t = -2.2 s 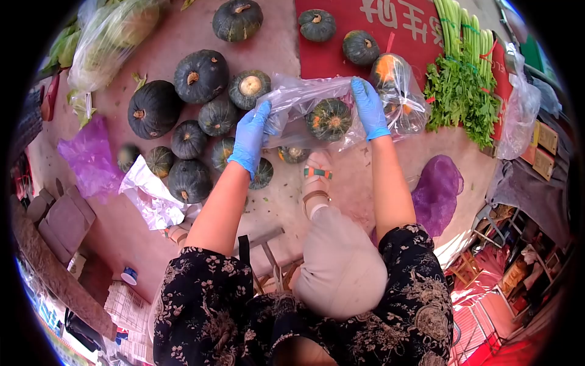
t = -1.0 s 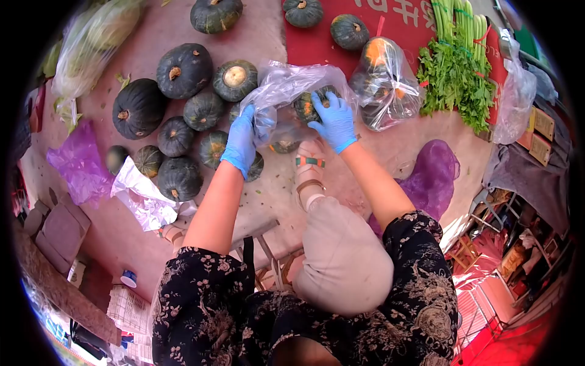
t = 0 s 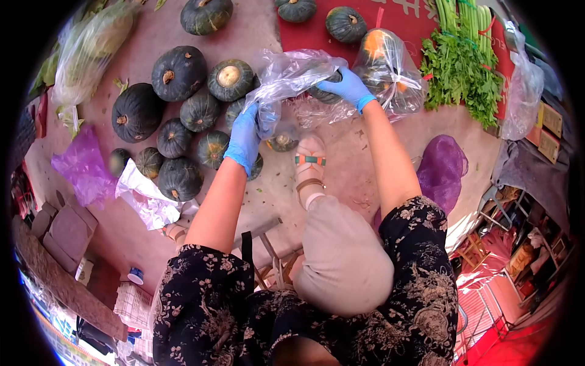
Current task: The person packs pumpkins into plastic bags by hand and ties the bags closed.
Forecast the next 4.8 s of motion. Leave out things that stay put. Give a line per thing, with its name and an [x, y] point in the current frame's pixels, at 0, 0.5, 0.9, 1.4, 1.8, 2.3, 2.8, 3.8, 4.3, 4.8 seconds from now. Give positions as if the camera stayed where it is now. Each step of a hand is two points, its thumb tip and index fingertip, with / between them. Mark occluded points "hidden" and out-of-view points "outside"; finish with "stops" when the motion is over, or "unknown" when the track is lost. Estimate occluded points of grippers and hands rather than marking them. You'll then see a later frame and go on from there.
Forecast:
clear plastic bag: [297, 84] [306, 82] [305, 77] [284, 75] [254, 61] [254, 61] [254, 61] [254, 61] [253, 57] [258, 63]
green pumpkin with orange speckles: [324, 84] [329, 70] [316, 70] [312, 73] [318, 68] stops
large dark green pumpkin: [179, 73] [179, 73] [179, 73] [179, 73] [176, 74] [184, 73] [181, 73] [316, 67] stops
left hand: [255, 101]/[265, 96] [252, 75]/[264, 74] [243, 74]/[257, 74] [227, 70]/[236, 67] [153, 105]/[160, 104] [151, 89]/[170, 81] [150, 85]/[166, 78] [222, 101]/[218, 62] [283, 87]/[285, 65] [253, 103]/[264, 78]
right hand: [319, 84]/[326, 65] [313, 74]/[356, 57] [322, 68]/[328, 62] [302, 79]/[306, 58] [178, 75]/[192, 48] [181, 55]/[197, 43] [171, 70]/[194, 40] [314, 63]/[303, 54] [335, 60]/[313, 55] [332, 58]/[310, 53]

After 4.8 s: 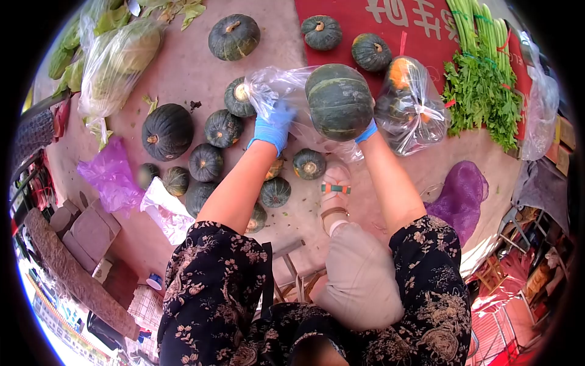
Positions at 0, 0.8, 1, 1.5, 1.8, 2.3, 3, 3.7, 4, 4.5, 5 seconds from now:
clear plastic bag: [288, 99] [317, 100] [332, 101] [344, 95] [336, 94] [344, 93] [347, 89] [377, 100] [369, 98] [356, 93] [343, 97]
large dark green pumpkin: [339, 102] [301, 114] [303, 112] [310, 91] stops
small green pumpkin with orange patch: [370, 52] [370, 52] [370, 52] [370, 52] [370, 52] [366, 48] [363, 50] [330, 130] [331, 132] [333, 124] [332, 123]
left hand: [282, 133]/[293, 108] [255, 114]/[254, 105] [264, 111]/[267, 104] [262, 96]/[271, 82] [244, 81]/[251, 73] [265, 88]/[274, 84] [282, 83]/[291, 81] [302, 103]/[305, 79] [292, 99]/[301, 78] [294, 67]/[301, 54] [270, 79]/[282, 63]
right hand: [359, 89]/[337, 84] [324, 107]/[308, 105] [323, 103]/[317, 105] [327, 123]/[335, 113] [371, 53]/[379, 52] [379, 35]/[374, 47] [358, 44]/[370, 57] [335, 132]/[329, 121] [344, 119]/[329, 121] [337, 138]/[350, 123] [350, 58]/[354, 51]

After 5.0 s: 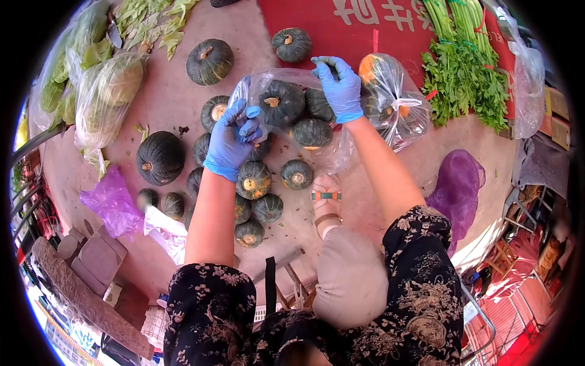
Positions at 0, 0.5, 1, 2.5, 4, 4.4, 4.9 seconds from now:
clear plastic bag: [294, 112] [291, 111] [291, 112] [307, 102] [313, 113] stops
small dark green pumpkin: [292, 45] [291, 45] [253, 52] [310, 94] stops
left hand: [238, 102]/[249, 84] [239, 97]/[248, 82] [251, 105]/[256, 91] [277, 128]/[286, 113] [336, 167]/[338, 162] [283, 141]/[283, 140] [267, 136]/[269, 140]
right hand: [315, 67]/[319, 60] [287, 43]/[306, 29] [250, 69]/[257, 36] [360, 129]/[358, 127] [316, 173]/[311, 170] [347, 125]/[348, 133] [335, 128]/[334, 136]

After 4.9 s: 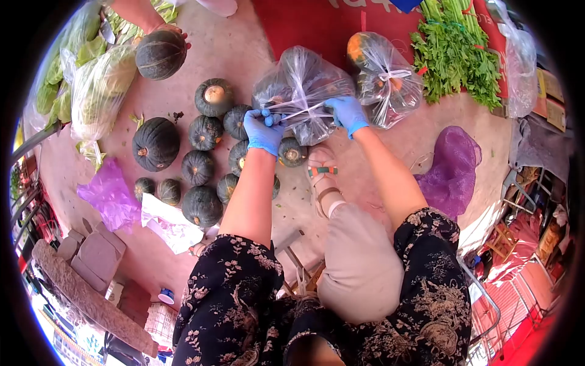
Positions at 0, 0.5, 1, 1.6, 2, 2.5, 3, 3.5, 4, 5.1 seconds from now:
clear plastic bag: [303, 93] [301, 90] [302, 95] [305, 64] [305, 52] [302, 57] stops
large dark green pumpkin: [274, 92] [274, 92] [274, 92] [270, 58] [280, 77] hidden hidden hidden hidden hidden
medium dark green pumpkin: [202, 205] [202, 205] [202, 205] [202, 205] [202, 205] [202, 205] [198, 203] [186, 205] [180, 212] hidden
stack of folded plastic bags: [170, 221] [170, 221] [170, 221] [170, 221] [170, 221] [170, 221] [170, 221] [170, 221] [170, 221] [182, 213]
left hand: [260, 111]/[262, 115] [315, 134]/[316, 109] [288, 106]/[291, 109] [314, 58]/[316, 56] [319, 108]/[308, 86] [215, 204]/[197, 197] [204, 205]/[178, 208] [191, 217]/[172, 191] [203, 225]/[177, 210] [182, 258]/[185, 247]
right hand: [327, 101]/[327, 109] [318, 122]/[307, 125] [339, 99]/[335, 106] [374, 52]/[364, 58] [323, 74]/[322, 69] [303, 116]/[307, 86] [237, 188]/[223, 170] [208, 213]/[184, 205] [198, 209]/[178, 201] [178, 231]/[178, 225]

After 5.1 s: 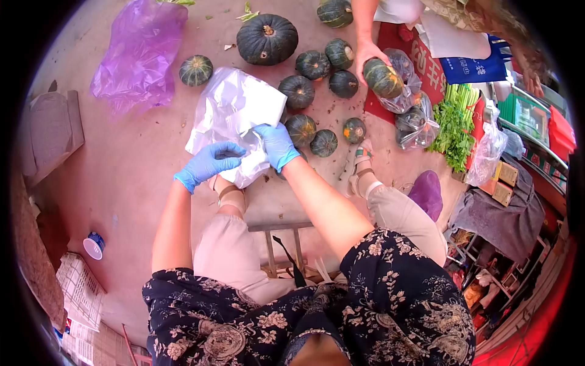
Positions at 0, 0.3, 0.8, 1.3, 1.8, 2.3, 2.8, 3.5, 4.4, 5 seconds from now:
stack of folded plastic bags: [238, 119] [255, 103] [249, 117] [233, 110] [212, 100] [202, 102] [200, 108] [217, 110] [211, 110] [166, 105]
shiny translucent plastic bag: hidden hidden hidden hidden hidden hidden hidden hidden [232, 103] [216, 132]
left hand: [237, 161]/[242, 151] [210, 129]/[201, 138] [245, 141]/[248, 131] [228, 130]/[231, 124] [213, 117]/[216, 110] [196, 115]/[200, 110] [193, 120]/[200, 115] [211, 125]/[216, 122] [206, 121]/[212, 117] [173, 121]/[174, 119]
right hand: [255, 125]/[250, 121] [280, 109]/[271, 105] [241, 125]/[240, 119] [229, 113]/[229, 111] [229, 110]/[226, 106] [245, 99]/[243, 104] [218, 120]/[218, 117] [216, 123]/[220, 128] [213, 126]/[210, 127] [232, 117]/[244, 127]

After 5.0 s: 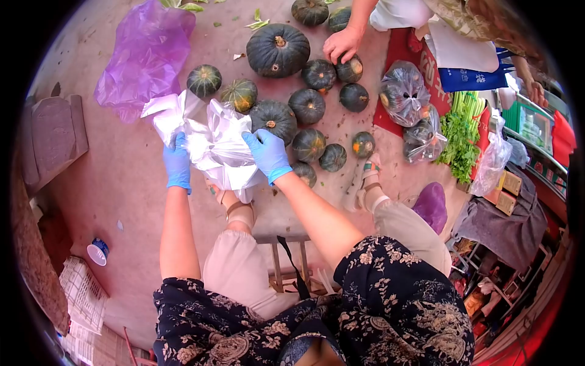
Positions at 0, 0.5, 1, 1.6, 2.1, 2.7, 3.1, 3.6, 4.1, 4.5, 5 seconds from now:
stack of folded plastic bags: [174, 117] [189, 149] [184, 154] [189, 157] [157, 153] stops
shiny translucent plastic bag: [227, 148] [255, 123] [259, 136] [265, 127] [240, 128] [238, 130] [236, 134] [238, 133] [241, 113] [238, 110] [236, 123]
left hand: [181, 134]/[182, 131] [175, 156]/[163, 155] [254, 135]/[257, 132] [211, 149]/[198, 139] [221, 121]/[217, 121] [219, 112]/[219, 105] [195, 117]/[198, 112] [193, 117]/[179, 112] [251, 128]/[250, 125] [247, 126]/[246, 126] [170, 133]/[171, 132]
right hand: [243, 135]/[255, 144] [291, 114]/[284, 117] [286, 121]/[270, 113] [291, 111]/[280, 108] [274, 98]/[285, 76] [244, 104]/[251, 91] [288, 107]/[271, 103] [270, 118]/[269, 119] [255, 117]/[254, 119] [252, 115]/[250, 113] [307, 105]/[298, 102]

